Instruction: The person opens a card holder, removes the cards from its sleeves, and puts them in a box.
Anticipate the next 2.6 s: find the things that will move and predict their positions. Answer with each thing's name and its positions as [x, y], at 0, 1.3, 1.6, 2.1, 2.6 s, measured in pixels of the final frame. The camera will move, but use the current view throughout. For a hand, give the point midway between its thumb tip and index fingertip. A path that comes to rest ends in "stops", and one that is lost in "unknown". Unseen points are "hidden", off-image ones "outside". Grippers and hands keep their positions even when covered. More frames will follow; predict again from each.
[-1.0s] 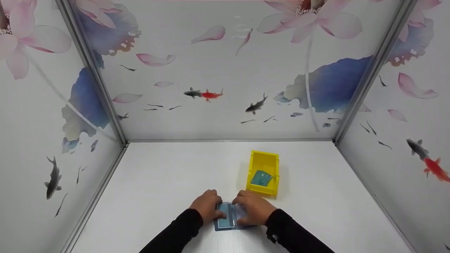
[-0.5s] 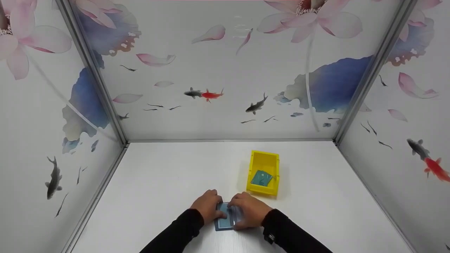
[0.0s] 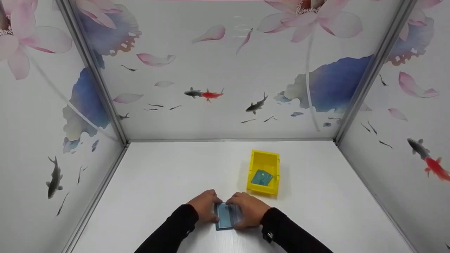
teal card with dark stripe: [224, 215] [252, 187] [260, 173] stops
right hand: [233, 217] [258, 191] [265, 175] stops

